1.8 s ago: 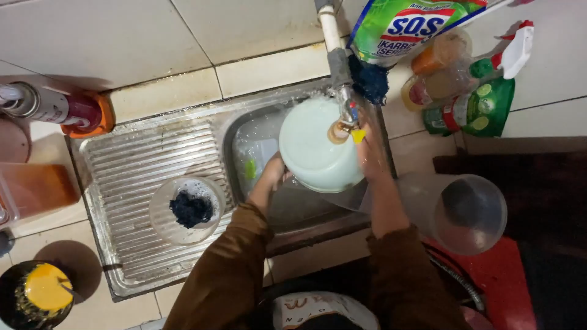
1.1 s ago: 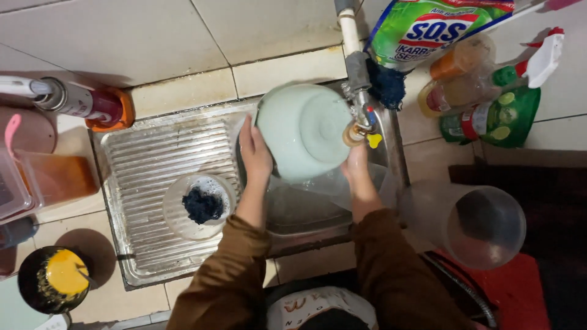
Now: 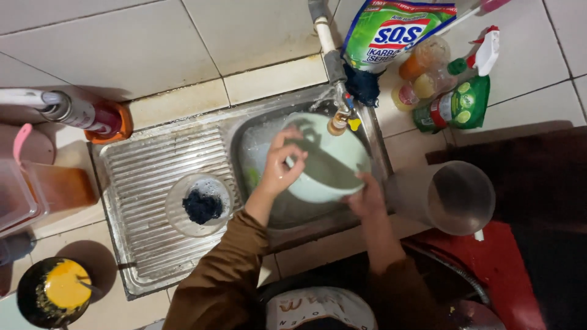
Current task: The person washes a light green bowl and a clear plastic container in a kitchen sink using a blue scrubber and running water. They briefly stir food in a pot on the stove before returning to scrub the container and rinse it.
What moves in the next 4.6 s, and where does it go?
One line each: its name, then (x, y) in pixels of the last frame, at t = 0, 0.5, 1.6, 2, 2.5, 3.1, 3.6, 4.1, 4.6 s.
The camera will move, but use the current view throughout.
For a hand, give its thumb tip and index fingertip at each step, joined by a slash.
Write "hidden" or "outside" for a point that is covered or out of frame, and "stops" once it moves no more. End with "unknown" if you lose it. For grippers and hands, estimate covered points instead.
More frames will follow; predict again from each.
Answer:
light green bowl: (325, 159) (331, 140) (301, 148) (308, 149) (319, 137) (299, 138) (308, 143) (273, 123) (238, 114)
left hand: (307, 154)/(303, 159) (290, 164)/(280, 135) (266, 167)/(252, 147) (270, 166)/(259, 149) (277, 154)/(268, 135) (261, 153)/(251, 134) (274, 157)/(260, 140) (261, 148)/(246, 145) (200, 179)/(195, 172)
right hand: (358, 172)/(350, 161) (354, 170)/(371, 144) (330, 174)/(342, 155) (337, 176)/(349, 153) (345, 159)/(360, 141) (330, 167)/(344, 144) (339, 166)/(352, 148) (306, 146)/(309, 136) (275, 113)/(267, 113)

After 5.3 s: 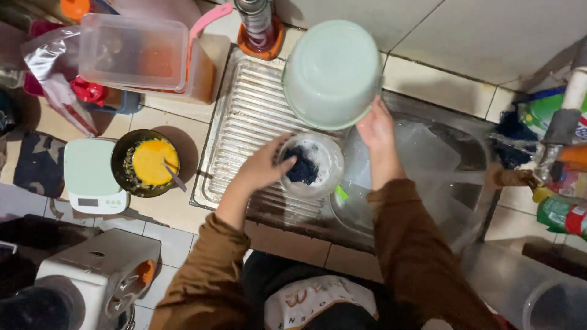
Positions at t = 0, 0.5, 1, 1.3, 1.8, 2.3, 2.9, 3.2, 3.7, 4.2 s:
light green bowl: (332, 75) (308, 82) stops
clear rectangular plastic container: hidden (385, 169) (385, 169) (375, 162) (358, 171) (365, 162) (361, 157) (358, 160) (363, 162) (366, 165)
small round clear soap bowl: (310, 165) (294, 162) stops
left hand: (303, 164)/(292, 138) (266, 162)/(255, 142) (372, 212)/(386, 204) (374, 199)/(383, 191) (349, 223)/(346, 216) (367, 206)/(354, 208) (355, 198)/(347, 195) (357, 203)/(349, 200) (357, 204)/(351, 202) (366, 206)/(359, 205)
right hand: (378, 94)/(366, 83) (421, 172)/(438, 165) (413, 184)/(417, 185) (401, 183)/(407, 181) (441, 163)/(431, 149) (400, 159)/(409, 163) (408, 185)/(402, 186) (406, 186)/(401, 188) (406, 160)/(408, 171) (397, 155)/(407, 167)

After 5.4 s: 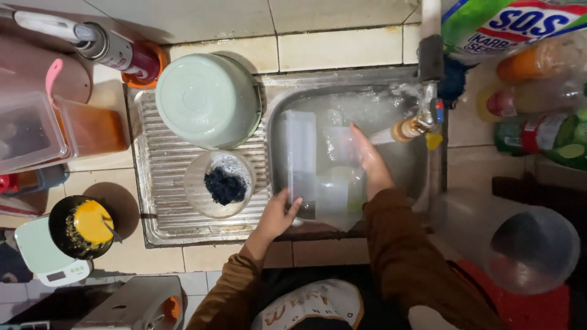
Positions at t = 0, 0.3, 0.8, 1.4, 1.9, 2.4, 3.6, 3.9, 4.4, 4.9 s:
clear rectangular plastic container: (301, 158) (288, 153) (301, 148) (301, 148) (301, 148) (301, 148) (304, 149) (305, 154) (297, 128) (297, 128)
clear plastic lid: (339, 179) (331, 180) (342, 207) (409, 167) (409, 167) (409, 167) (356, 189) stops
left hand: (303, 200)/(298, 192) (293, 188)/(268, 165) (325, 185)/(328, 162) (353, 126)/(361, 129) (394, 135)/(399, 122) (333, 174)/(321, 152) (302, 182)/(284, 154) (306, 180)/(302, 156) (360, 111)/(372, 113) (365, 146)/(376, 146)
right hand: (350, 117)/(352, 132) (342, 124)/(355, 128) (362, 136)/(356, 129) (386, 121)/(374, 112) (411, 148)/(413, 141) (344, 109)/(349, 107) (351, 177)/(352, 166) (387, 124)/(378, 112) (373, 131)/(375, 120) (361, 187)/(366, 166)

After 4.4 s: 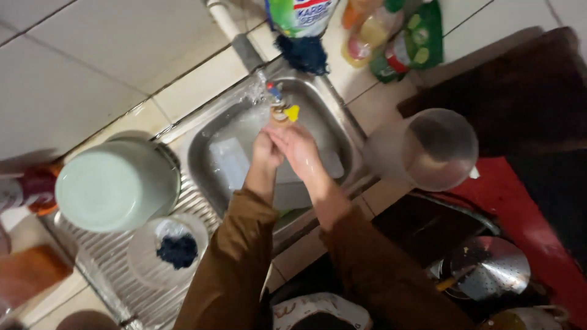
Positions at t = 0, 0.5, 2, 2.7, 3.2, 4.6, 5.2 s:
metal skimmer with wooden handle: (488, 269) (488, 269) (491, 299) outside outside outside outside
left hand: (271, 120)/(281, 116) (283, 147)/(293, 141) (318, 282)/(325, 269) outside outside outside outside
right hand: (286, 130)/(283, 120) (268, 188)/(259, 169) (409, 300)/(408, 302) outside outside outside outside

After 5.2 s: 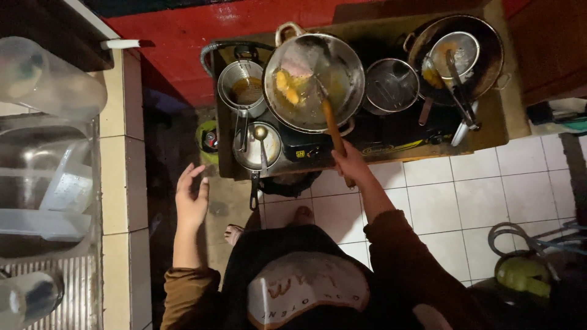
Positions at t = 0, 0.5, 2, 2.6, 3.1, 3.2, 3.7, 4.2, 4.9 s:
clear rectangular plastic container: (41, 223) (41, 223) (41, 223) (41, 223) (41, 223) (41, 223) (49, 223) outside outside
metal skimmer with wooden handle: (305, 64) (295, 71) (223, 46) (226, 70) (213, 73) (188, 79) hidden hidden hidden
left hand: (205, 181)/(204, 167) (223, 166)/(223, 153) (169, 186)/(168, 172) (119, 200)/(118, 187) (71, 239)/(64, 227) (68, 241)/(61, 231) (69, 222)/(74, 221) outside/(3, 251) outside
right hand: (333, 151)/(339, 142) (342, 166)/(347, 146) (260, 141)/(261, 146) (233, 143)/(244, 139) (221, 137)/(218, 121) (170, 135)/(166, 119) (30, 160)/(31, 161) (41, 178)/(43, 179) (77, 156)/(69, 158)

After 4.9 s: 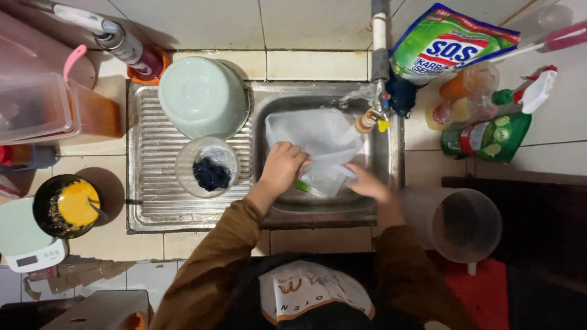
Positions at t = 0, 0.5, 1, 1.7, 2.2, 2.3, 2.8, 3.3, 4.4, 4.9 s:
clear rectangular plastic container: (314, 136) (312, 146) (309, 155) (274, 168) (94, 205) (102, 199) (164, 164) (306, 169) (304, 156) (309, 156)
dark blue scrubber: (211, 173) (211, 173) (211, 173) (211, 173) (236, 162) (242, 160) (272, 146) (296, 157) (303, 179) (303, 126)
left hand: (312, 162)/(306, 159) (321, 162)/(314, 158) (318, 169)/(277, 133) (254, 216)/(229, 182) (75, 223)/(30, 211) (75, 222)/(39, 212) (140, 184)/(113, 173) (273, 180)/(262, 160) (262, 158)/(263, 155) (274, 163)/(273, 151)
right hand: (348, 186)/(346, 167) (351, 140)/(368, 146) (326, 161)/(326, 148) (310, 140)/(306, 135) (216, 161)/(210, 153) (206, 163)/(202, 150) (265, 146)/(266, 122) (283, 159)/(292, 147) (310, 183)/(300, 180) (301, 125)/(306, 112)

